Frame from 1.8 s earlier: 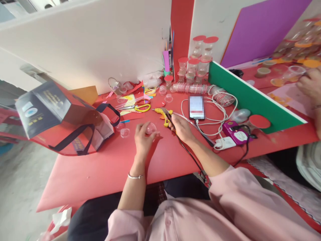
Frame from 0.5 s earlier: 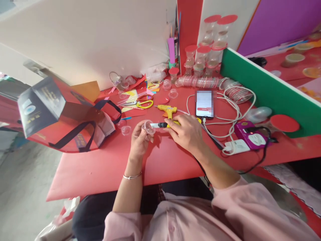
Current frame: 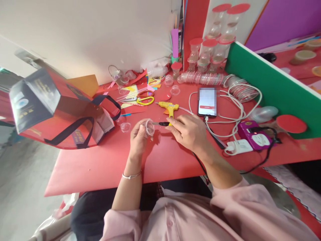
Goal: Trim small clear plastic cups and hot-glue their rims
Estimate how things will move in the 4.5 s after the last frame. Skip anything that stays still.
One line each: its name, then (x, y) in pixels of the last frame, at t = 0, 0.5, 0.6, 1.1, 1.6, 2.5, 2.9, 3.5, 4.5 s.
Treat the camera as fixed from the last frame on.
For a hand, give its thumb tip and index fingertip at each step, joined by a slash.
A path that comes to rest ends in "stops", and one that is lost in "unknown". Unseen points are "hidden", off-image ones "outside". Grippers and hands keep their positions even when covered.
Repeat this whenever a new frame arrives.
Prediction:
yellow and black utility knife: (174, 123) (172, 127) (172, 128) (171, 130) (171, 131) (173, 125) (172, 124) (173, 123) (174, 128)
right hand: (168, 127)/(167, 120) (169, 126)/(174, 129) (169, 126)/(174, 130) (168, 128)/(173, 132) (167, 129)/(173, 133) (167, 127)/(170, 123) (168, 127)/(170, 118) (171, 127)/(170, 117) (169, 129)/(169, 123)

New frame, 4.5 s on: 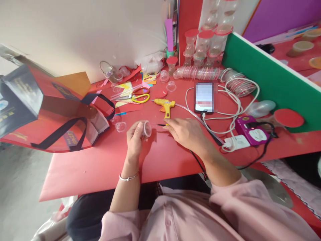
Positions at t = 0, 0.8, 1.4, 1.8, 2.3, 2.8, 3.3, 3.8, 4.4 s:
small clear plastic cup: (146, 129) (149, 133) stops
yellow and black utility knife: (171, 126) (170, 134) (172, 135) (173, 135) (175, 136) (174, 136) (174, 137) (173, 134) (175, 137)
left hand: (141, 122)/(148, 123) (146, 124)/(152, 131) (145, 124)/(152, 132) (146, 126)/(152, 133) (147, 126)/(152, 131) (148, 126)/(152, 131) (146, 126)/(152, 131) (145, 126)/(152, 129) (146, 126)/(152, 128)
right hand: (165, 127)/(165, 121) (161, 135)/(160, 132) (158, 135)/(159, 134) (158, 135)/(158, 134) (158, 135)/(158, 134) (158, 135)/(158, 135) (157, 136)/(156, 137) (159, 133)/(156, 131) (158, 135)/(157, 136)

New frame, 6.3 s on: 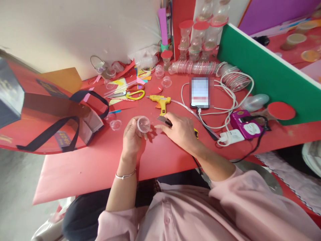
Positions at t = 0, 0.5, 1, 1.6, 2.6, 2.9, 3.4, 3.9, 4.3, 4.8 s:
small clear plastic cup: (143, 125) (139, 123) (143, 121) (140, 120) (156, 128) (156, 129) (155, 128) (152, 126) stops
yellow and black utility knife: (173, 125) (173, 119) (178, 112) (163, 113) (167, 118) (165, 121) (166, 120) (170, 116) (169, 116) (164, 125)
left hand: (135, 120)/(143, 120) (132, 118)/(141, 118) (137, 121)/(139, 116) (137, 122)/(137, 114) (157, 132)/(155, 122) (158, 135)/(155, 124) (158, 134)/(155, 123) (149, 128)/(153, 119) (146, 126)/(150, 119) (149, 126)/(150, 118)
right hand: (156, 125)/(163, 119) (160, 121)/(164, 115) (173, 110)/(175, 89) (164, 118)/(159, 108) (161, 121)/(162, 119) (160, 123)/(159, 120) (160, 123)/(159, 119) (161, 120)/(162, 120) (160, 119)/(161, 119) (155, 131)/(157, 129)

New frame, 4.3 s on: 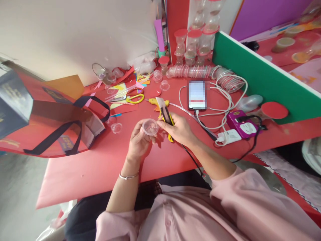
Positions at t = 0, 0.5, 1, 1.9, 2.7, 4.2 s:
small clear plastic cup: (150, 127) (151, 126) (153, 127) (149, 126) (141, 124) (154, 129)
yellow and black utility knife: (167, 118) (163, 126) (164, 125) (165, 123) (165, 120) (168, 120)
left hand: (145, 128)/(150, 122) (148, 128)/(149, 120) (151, 128)/(151, 121) (145, 126)/(146, 120) (136, 126)/(138, 118) (152, 135)/(151, 125)
right hand: (158, 121)/(160, 121) (154, 132)/(156, 131) (156, 130)/(159, 131) (157, 130)/(158, 129) (156, 126)/(160, 124) (158, 125)/(160, 124)

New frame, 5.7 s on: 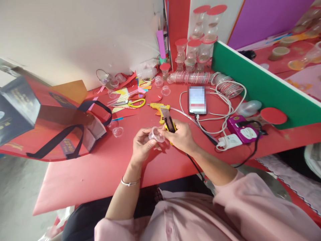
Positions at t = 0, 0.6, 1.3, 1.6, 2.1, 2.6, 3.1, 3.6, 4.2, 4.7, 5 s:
small clear plastic cup: (157, 135) (157, 135) (157, 136) (156, 136) (157, 135) (148, 132) (149, 132) (150, 131) (150, 133) (154, 133) (153, 133)
left hand: (156, 141)/(154, 132) (155, 141)/(153, 131) (155, 141)/(154, 132) (155, 141)/(153, 131) (155, 141)/(153, 131) (143, 134)/(147, 128) (144, 134)/(147, 127) (147, 136)/(146, 125) (149, 138)/(148, 127) (148, 137)/(151, 126) (152, 139)/(149, 128)

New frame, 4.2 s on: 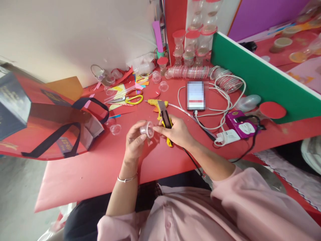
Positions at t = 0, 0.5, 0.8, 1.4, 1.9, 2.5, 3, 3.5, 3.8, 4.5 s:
left hand: (146, 135)/(145, 124) (145, 133)/(148, 122) (149, 136)/(146, 125) (149, 137)/(146, 124) (149, 137)/(145, 122) (150, 136)/(143, 122) (149, 136)/(143, 122) (153, 139)/(147, 126) (152, 138)/(147, 125) (143, 131)/(145, 121)

